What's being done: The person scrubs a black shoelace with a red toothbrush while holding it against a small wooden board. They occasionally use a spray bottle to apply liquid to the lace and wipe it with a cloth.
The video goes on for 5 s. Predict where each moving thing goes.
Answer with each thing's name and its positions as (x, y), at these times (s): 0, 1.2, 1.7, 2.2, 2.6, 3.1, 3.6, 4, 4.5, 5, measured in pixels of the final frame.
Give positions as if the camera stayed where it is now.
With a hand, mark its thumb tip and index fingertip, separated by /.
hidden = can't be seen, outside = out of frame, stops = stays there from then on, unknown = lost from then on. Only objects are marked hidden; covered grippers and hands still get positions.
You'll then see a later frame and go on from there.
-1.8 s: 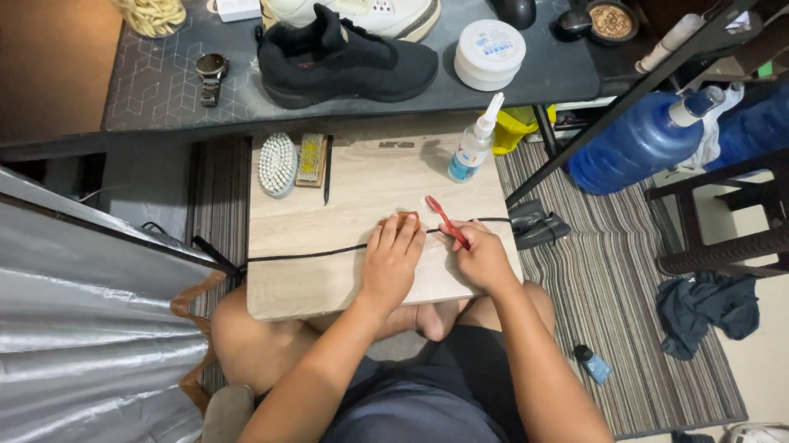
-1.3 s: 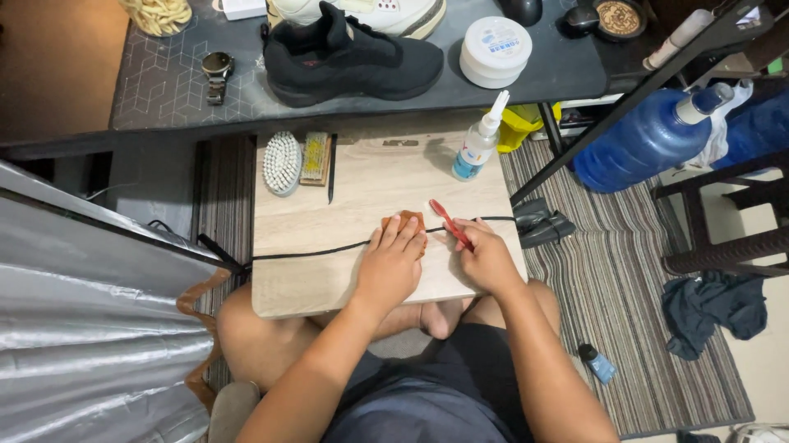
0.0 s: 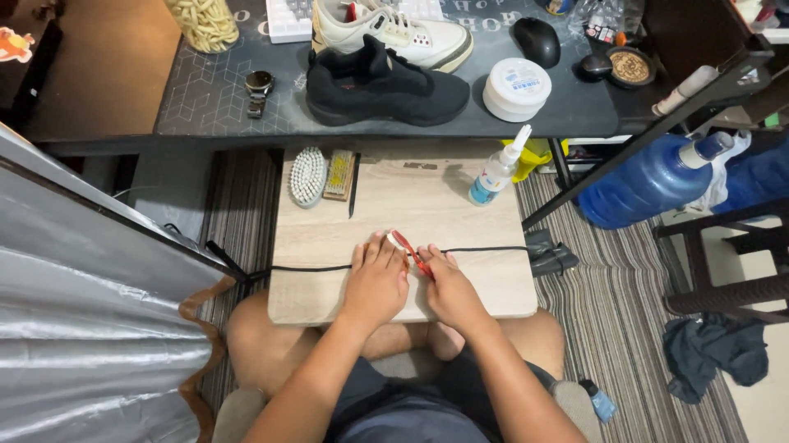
red toothbrush: (413, 256) (399, 257) (413, 256) (408, 255) (408, 258) (443, 253) (451, 253) (449, 254) (407, 263) (364, 275)
orange cloth: (406, 258) (399, 257) (404, 260) (404, 260) (403, 261) (404, 259) (401, 261) (396, 259) (392, 259) (383, 256)
left hand: (403, 275)/(401, 249) (402, 273)/(398, 238) (403, 270)/(399, 244) (403, 272)/(399, 243) (403, 271)/(400, 242) (403, 271)/(400, 238) (408, 278)/(398, 239) (394, 284)/(399, 256) (391, 286)/(392, 249) (352, 276)/(356, 268)
right hand: (431, 281)/(423, 274) (420, 287)/(413, 250) (435, 288)/(431, 252) (422, 286)/(418, 246) (431, 287)/(426, 254) (458, 285)/(457, 253) (465, 286)/(462, 254) (464, 288)/(461, 254) (432, 289)/(421, 257) (378, 285)/(373, 257)

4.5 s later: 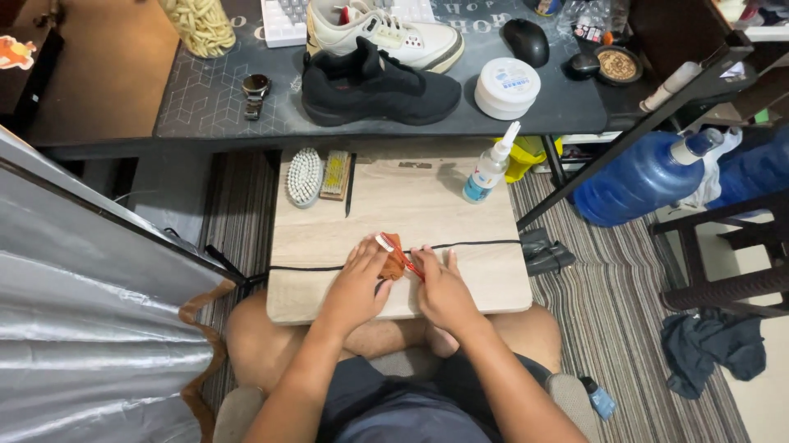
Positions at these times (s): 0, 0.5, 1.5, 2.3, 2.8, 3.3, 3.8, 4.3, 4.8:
red toothbrush: (404, 260) (361, 272) (391, 273) (425, 265) (447, 264) (477, 265) (507, 265) (501, 259) (486, 256)
orange cloth: (390, 256) (380, 252) (403, 256) (408, 253) (409, 257) (410, 257) (410, 257) (403, 256) (385, 257)
left hand: (389, 282)/(389, 246) (349, 273)/(354, 266) (345, 268)/(343, 264) (420, 289)/(418, 255) (419, 287)/(418, 253) (419, 289)/(419, 253) (420, 288)/(420, 252) (407, 285)/(412, 253) (389, 288)/(393, 254)
right hand: (430, 285)/(418, 253) (375, 281)/(370, 253) (407, 286)/(402, 260) (445, 279)/(438, 263) (464, 280)/(460, 266) (487, 280)/(484, 267) (512, 279)/(509, 272) (509, 278)/(505, 264) (500, 273)/(490, 258)

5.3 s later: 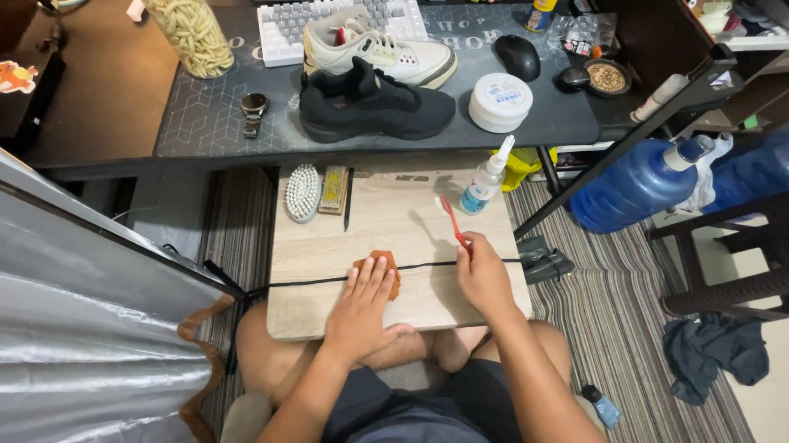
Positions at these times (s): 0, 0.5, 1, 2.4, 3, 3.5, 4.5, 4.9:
red toothbrush: (457, 231) (430, 216) stops
spray bottle with blue label: (485, 183) (485, 183) (485, 183) (442, 339) (451, 335) (461, 324) (488, 197) (488, 197)
left hand: (414, 333)/(391, 270) (395, 339)/(391, 271) stops
right hand: (460, 248)/(462, 236) (433, 232)/(434, 217) (445, 219)/(451, 197) (425, 311)/(417, 291) (435, 300)/(429, 285) (445, 290)/(445, 274) (510, 207)/(527, 202) (429, 241)/(434, 222)

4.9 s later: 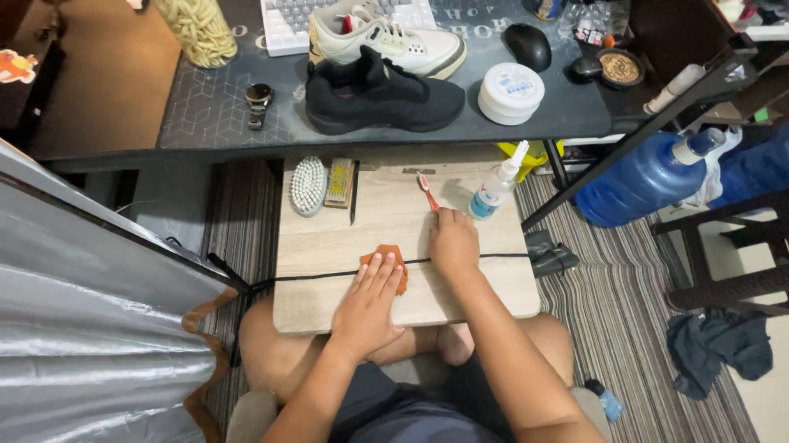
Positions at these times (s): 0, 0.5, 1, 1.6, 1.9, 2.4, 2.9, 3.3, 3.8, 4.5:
red toothbrush: (438, 212) (442, 257) (427, 289) (456, 280) (427, 283) (428, 283) (460, 277) (436, 283) (420, 288) (422, 284)
right hand: (434, 232)/(440, 213) (450, 287)/(449, 256) (437, 314)/(431, 289) (462, 305)/(458, 283) (429, 319)/(427, 284) (432, 311)/(433, 295) (462, 298)/(461, 285) (442, 305)/(440, 291) (427, 305)/(427, 290) (428, 300)/(425, 286)

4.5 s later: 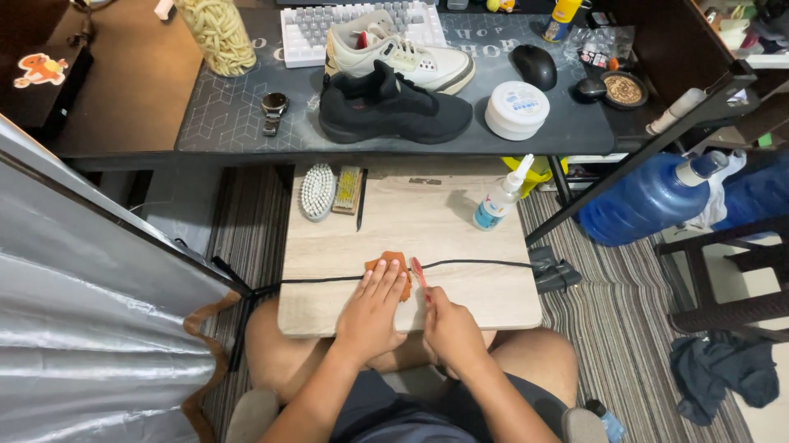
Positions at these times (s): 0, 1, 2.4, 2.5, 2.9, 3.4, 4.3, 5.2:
red toothbrush: (427, 290) (431, 291) (426, 299) (426, 300) (454, 290) (435, 305) (454, 294) (438, 297)
left hand: (398, 329)/(402, 272) (396, 332)/(400, 273) (396, 326)/(406, 288) (397, 325)/(405, 286) (418, 353)/(403, 282) (406, 318)/(402, 285) (405, 318)/(401, 284) (404, 311)/(402, 283)
right hand: (432, 308)/(429, 295) (439, 309)/(437, 296) (435, 321)/(432, 303) (435, 323)/(431, 304) (459, 309)/(460, 294) (445, 327)/(441, 310) (461, 313)/(461, 300) (448, 320)/(443, 304)

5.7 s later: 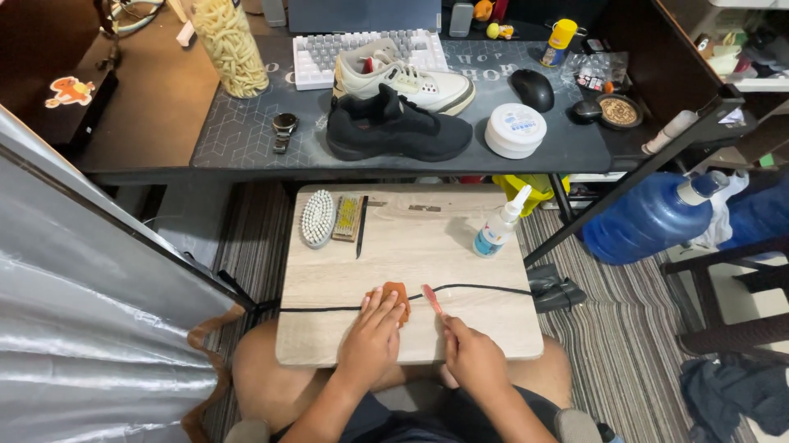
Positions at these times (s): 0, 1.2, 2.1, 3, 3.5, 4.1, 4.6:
red toothbrush: (441, 316) (426, 323) (431, 320) (452, 313) (436, 316) (425, 321) (423, 322)
right hand: (450, 334)/(447, 323) (438, 345)/(433, 330) (440, 341)/(436, 328) (459, 332)/(459, 319) (444, 337)/(443, 322) (433, 342)/(431, 328) (433, 339)/(433, 322)

